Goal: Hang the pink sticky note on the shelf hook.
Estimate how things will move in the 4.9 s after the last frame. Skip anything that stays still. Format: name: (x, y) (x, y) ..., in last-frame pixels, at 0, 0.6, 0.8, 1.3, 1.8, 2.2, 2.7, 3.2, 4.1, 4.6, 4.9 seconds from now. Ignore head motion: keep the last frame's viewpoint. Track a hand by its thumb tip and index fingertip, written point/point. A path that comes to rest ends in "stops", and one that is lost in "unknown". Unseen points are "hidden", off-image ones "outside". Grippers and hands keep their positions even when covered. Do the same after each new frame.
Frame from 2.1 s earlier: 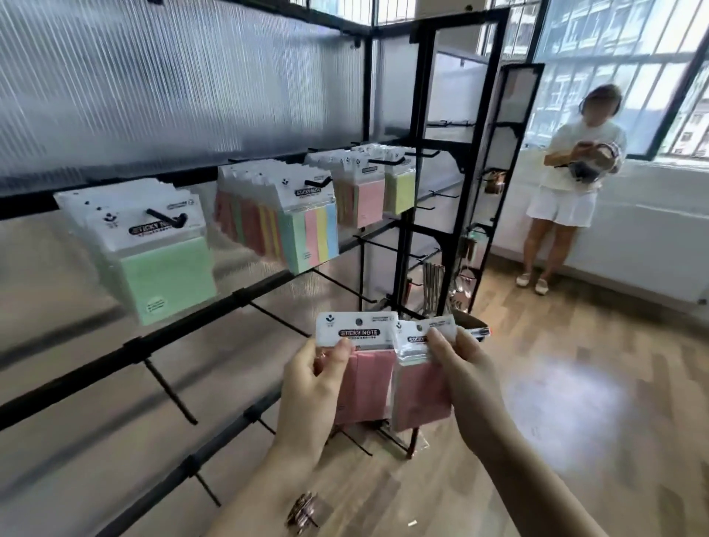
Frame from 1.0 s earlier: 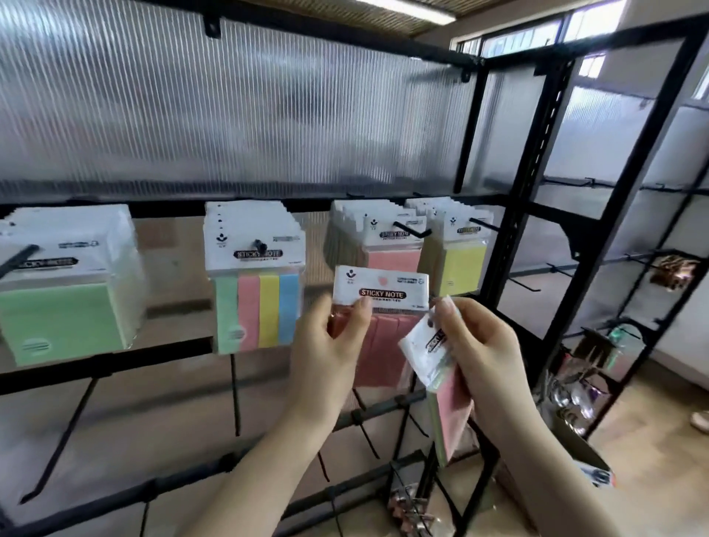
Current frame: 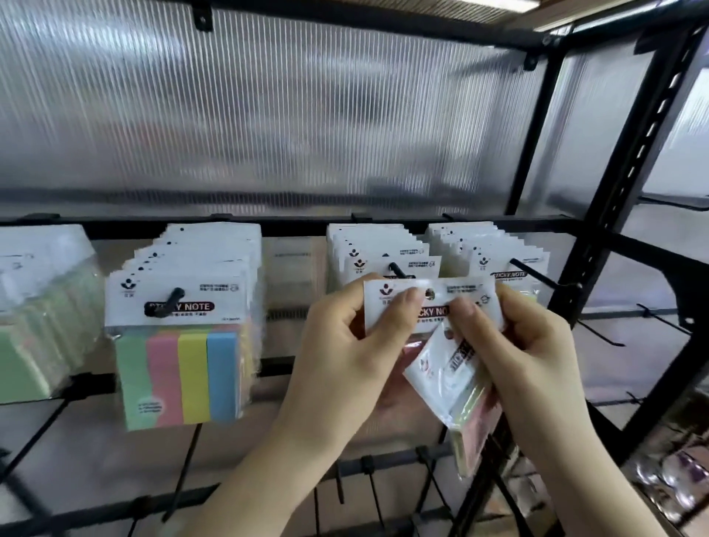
pink sticky note pack: (412, 341) (403, 327) (396, 319) (383, 309) (413, 312) hidden hidden hidden hidden hidden hidden
pink sticky note pack: (461, 393) (447, 374) (440, 364) (425, 353) (446, 371) (426, 352) (433, 350) (411, 338) (398, 332) stops
left hand: (423, 290)/(436, 306) (409, 286)/(391, 281) (389, 285)/(356, 270) (369, 284)/(338, 277) (450, 321)/(426, 323) (421, 282)/(411, 295) (429, 280)/(429, 289) (379, 296)/(356, 271) (341, 339)/(344, 338) (216, 476)/(233, 502) outside
right hand: (455, 305)/(443, 313) (425, 301)/(432, 310) (422, 299)/(452, 288) (414, 288)/(435, 300) (460, 294)/(469, 324) (434, 284)/(446, 305) (443, 284)/(448, 307) (418, 299)/(435, 289) (428, 332)/(433, 290) (418, 412)/(408, 378) outside

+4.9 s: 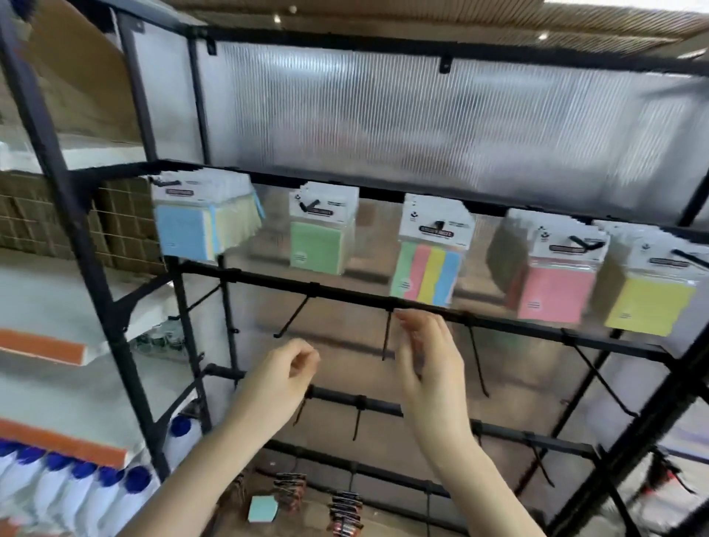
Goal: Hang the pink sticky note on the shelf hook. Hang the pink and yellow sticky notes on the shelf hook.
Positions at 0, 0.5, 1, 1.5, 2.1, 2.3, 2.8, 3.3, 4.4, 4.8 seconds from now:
left hand: (316, 357)/(322, 366) (75, 387)/(82, 392) outside outside outside outside outside outside outside outside
right hand: (402, 338)/(394, 314) (111, 345)/(96, 342) outside outside outside outside outside outside outside outside

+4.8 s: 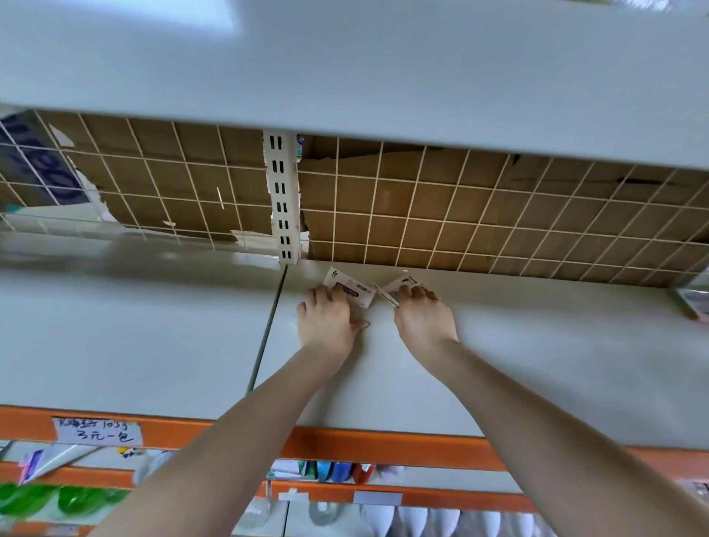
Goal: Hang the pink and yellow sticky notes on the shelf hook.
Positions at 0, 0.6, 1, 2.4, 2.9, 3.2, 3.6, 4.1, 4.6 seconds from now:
pink sticky note pack: (345, 296) (356, 302) (462, 365) outside outside outside outside outside outside
yellow sticky note pack: (405, 292) (417, 310) (514, 324) outside outside outside outside outside outside
left hand: (365, 316)/(334, 290) (370, 313)/(352, 293) (434, 319)/(447, 331) outside outside outside outside outside outside
right hand: (405, 306)/(406, 287) (444, 316)/(436, 303) (564, 343)/(555, 328) outside outside outside outside outside outside

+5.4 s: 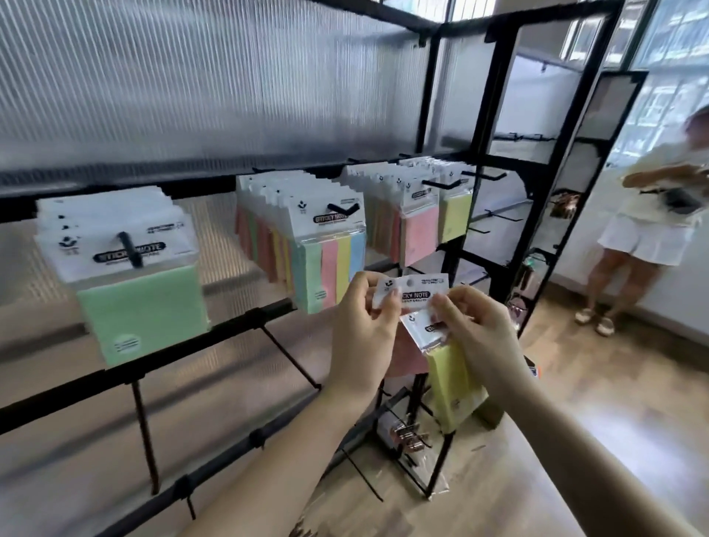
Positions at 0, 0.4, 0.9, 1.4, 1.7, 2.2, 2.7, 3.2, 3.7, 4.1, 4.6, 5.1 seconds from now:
pink sticky note pack: (405, 329) (436, 263) (457, 212) (440, 226) (427, 225) (432, 221) stops
yellow sticky note pack: (449, 371) (476, 299) (497, 238) (473, 245) (459, 241) (497, 240) (539, 212) (521, 203) (508, 205) (490, 202) (472, 203) (470, 201)
left hand: (396, 285)/(398, 290) (441, 221)/(443, 224) (462, 175)/(458, 179) (437, 188)/(434, 186) (415, 194)/(404, 181) (495, 204)/(496, 199) (537, 198)/(532, 190) (509, 176)/(509, 174) (489, 180)/(500, 177) (470, 203)/(472, 178) (454, 209)/(455, 190) (470, 228)/(466, 208)
right hand: (432, 294)/(429, 309) (458, 241)/(456, 249) (477, 180)/(462, 202) (447, 187)/(440, 204) (435, 190)/(445, 193) (478, 192)/(483, 188) (527, 174)/(535, 167) (513, 171)/(517, 156) (499, 174)/(501, 159) (484, 187)/(490, 173) (468, 190)/(470, 177) (464, 199)/(469, 189)

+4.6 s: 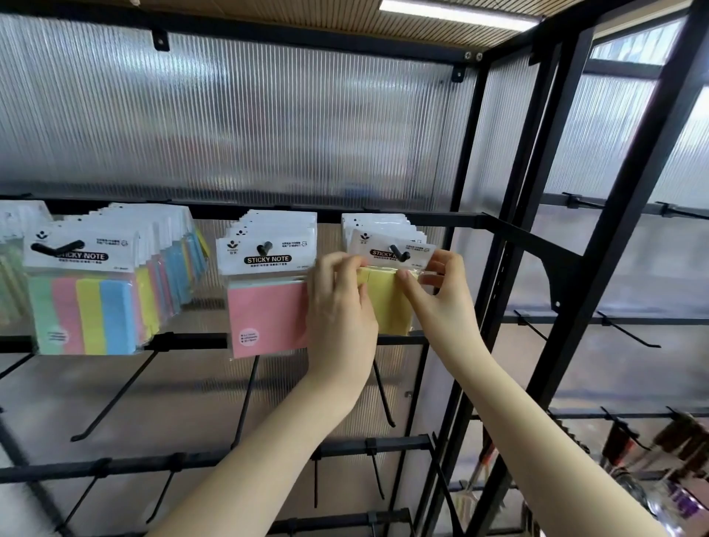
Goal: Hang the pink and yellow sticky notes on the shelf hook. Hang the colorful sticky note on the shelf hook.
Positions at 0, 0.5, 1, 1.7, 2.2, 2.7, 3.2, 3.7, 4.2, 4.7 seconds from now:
left hand: (357, 289)/(360, 263) (365, 323)/(373, 293) (216, 419)/(235, 411) outside outside outside outside outside outside outside
right hand: (400, 268)/(422, 250) (400, 280)/(419, 268) (329, 394)/(334, 394) outside outside outside outside outside outside outside

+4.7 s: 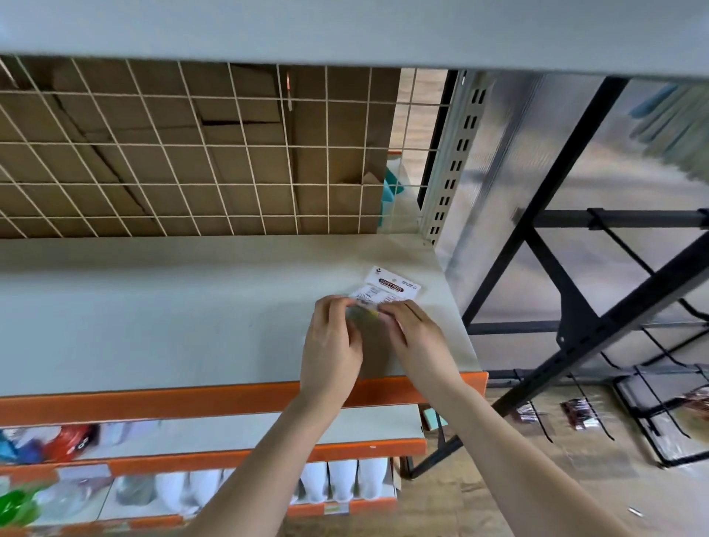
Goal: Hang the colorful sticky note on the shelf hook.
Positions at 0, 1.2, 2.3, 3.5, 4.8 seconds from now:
rainbow sticky note pack: (379, 299) (647, 342) outside outside outside
left hand: (349, 327)/(351, 304) (703, 379)/(688, 364) outside outside outside
right hand: (387, 314)/(380, 308) (696, 350)/(670, 337) outside outside outside

